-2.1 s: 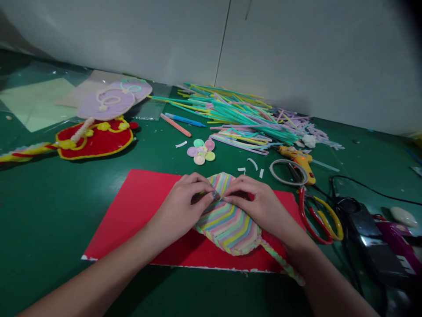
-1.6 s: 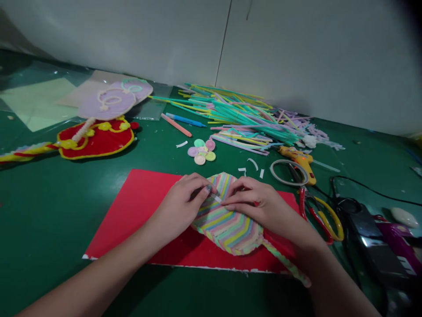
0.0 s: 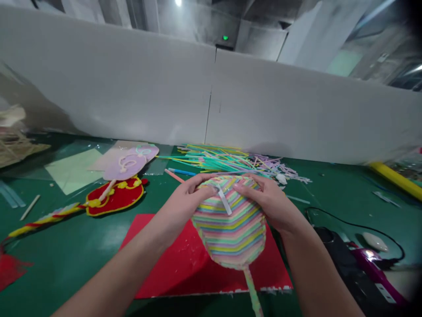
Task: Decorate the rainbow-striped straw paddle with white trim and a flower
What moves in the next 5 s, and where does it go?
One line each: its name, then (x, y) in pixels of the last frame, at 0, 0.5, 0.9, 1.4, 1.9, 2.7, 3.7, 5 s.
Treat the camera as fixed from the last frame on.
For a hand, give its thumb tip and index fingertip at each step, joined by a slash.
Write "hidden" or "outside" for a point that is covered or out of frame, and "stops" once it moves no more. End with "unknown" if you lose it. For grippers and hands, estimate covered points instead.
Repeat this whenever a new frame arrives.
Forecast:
rainbow-striped paddle fan: (229, 222) (213, 190) (210, 193) (214, 180) (216, 193) (210, 183) (204, 186) (206, 187)
white tape backing strip: (224, 201) (209, 180) (205, 178) (215, 158) (216, 165) (216, 161) (216, 166) (217, 167)
left hand: (221, 187)/(221, 178) (202, 166)/(200, 158) (196, 162)/(197, 159) (201, 167)/(205, 158) (213, 181)/(211, 173) (213, 180)/(206, 172) (211, 183)/(205, 173) (211, 184)/(210, 172)
right hand: (234, 187)/(229, 182) (222, 178)/(223, 158) (214, 187)/(236, 143) (219, 175)/(226, 154) (228, 174)/(258, 138) (238, 174)/(262, 139) (225, 190)/(211, 184) (226, 181)/(215, 182)

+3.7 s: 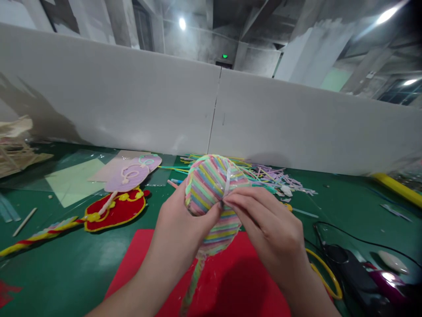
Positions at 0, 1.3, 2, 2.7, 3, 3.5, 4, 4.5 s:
right hand: (238, 207)/(223, 201) (239, 198)/(228, 199) (239, 203)/(227, 201) (237, 202)/(229, 200) (238, 203)/(229, 201) (237, 205)/(228, 201) (238, 204)/(227, 203) (239, 201)/(231, 203)

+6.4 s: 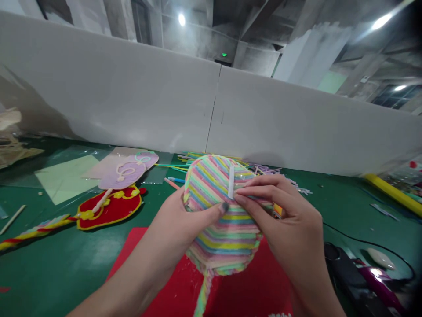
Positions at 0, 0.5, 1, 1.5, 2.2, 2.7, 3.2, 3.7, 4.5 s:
rainbow-striped paddle fan: (222, 214) (222, 213) (221, 214) (220, 214) (218, 211) (218, 206) (218, 207) (219, 209) (220, 210)
left hand: (230, 204)/(226, 189) (229, 203)/(222, 191) (226, 203)/(220, 193) (224, 205)/(220, 194) (223, 203)/(219, 196) (222, 202)/(217, 194) (224, 201)/(219, 186) (224, 203)/(218, 187) (222, 203)/(216, 190)
right hand: (242, 196)/(238, 194) (241, 199)/(240, 197) (237, 200)/(236, 200) (236, 201)/(236, 202) (234, 201)/(232, 200) (237, 201)/(233, 200) (252, 196)/(247, 188) (246, 189)/(246, 185) (254, 185)/(255, 177)

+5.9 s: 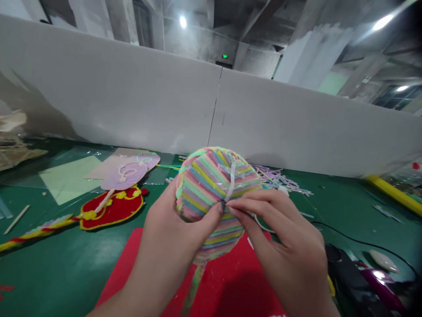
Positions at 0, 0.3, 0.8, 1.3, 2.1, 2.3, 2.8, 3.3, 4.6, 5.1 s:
rainbow-striped paddle fan: (216, 203) (217, 203) (215, 197) (212, 197) (215, 199) (215, 199) (219, 205) (225, 217) (203, 222) (211, 247)
white tape backing strip: (231, 182) (233, 181) (231, 181) (226, 178) (230, 181) (230, 181) (245, 178) (283, 155) (235, 190) hidden
left hand: (219, 200)/(208, 191) (219, 200)/(208, 192) (221, 201)/(208, 195) (213, 197)/(203, 187) (215, 202)/(206, 189) (214, 201)/(206, 189) (220, 202)/(212, 186) (227, 207)/(220, 194) (199, 218)/(198, 210) (194, 213)/(198, 212)
right hand: (240, 208)/(232, 206) (239, 206)/(232, 204) (237, 206)/(230, 202) (241, 201)/(235, 200) (236, 203)/(230, 201) (235, 204)/(231, 202) (266, 187)/(263, 185) (292, 172)/(291, 171) (239, 192)/(235, 191) (231, 218)/(230, 229)

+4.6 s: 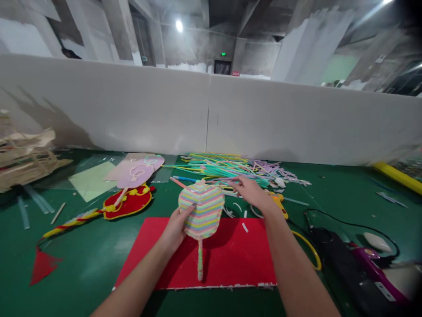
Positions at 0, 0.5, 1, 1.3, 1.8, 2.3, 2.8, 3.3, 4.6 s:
rainbow-striped paddle fan: (201, 210) (202, 234) (202, 246) (204, 242) (202, 249) stops
thin roll of white tape: (258, 210) (258, 210) (258, 210) (258, 210) (258, 210) (260, 209) (269, 204) (221, 205) (205, 216)
left hand: (196, 206)/(196, 201) (192, 202)/(196, 203) (195, 209)/(197, 213) (198, 211)/(199, 210) (186, 203)/(189, 204) (183, 201)/(186, 204) (182, 201)/(187, 202) (195, 214)/(197, 203) (198, 215)/(201, 217)
right hand: (230, 183)/(229, 184) (223, 206)/(224, 215) (221, 217)/(223, 224) (224, 211)/(222, 217) (284, 198)/(283, 196) (251, 211)/(254, 209) (264, 201)/(267, 198) (218, 211)/(225, 217) (211, 223)/(211, 230)

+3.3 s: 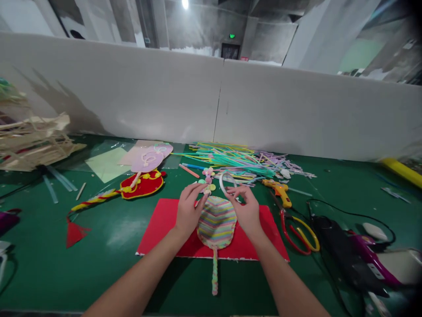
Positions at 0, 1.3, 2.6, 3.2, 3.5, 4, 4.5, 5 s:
thin roll of white tape: (232, 188) (215, 198) (209, 198) (209, 200) (209, 200) (210, 199) (217, 197) (219, 207)
left hand: (207, 196)/(209, 186) (209, 197)/(211, 199) (210, 200)/(211, 193) (207, 197)/(207, 198) (206, 198)/(208, 193) (205, 195)/(206, 196) (208, 201)/(209, 203) (199, 195)/(201, 195)
right hand: (229, 194)/(235, 199) (221, 204)/(222, 210) (217, 207)/(221, 203) (217, 209)/(218, 210) (217, 208)/(218, 210) (218, 209)/(215, 213) (220, 203)/(222, 206) (216, 203)/(220, 199)

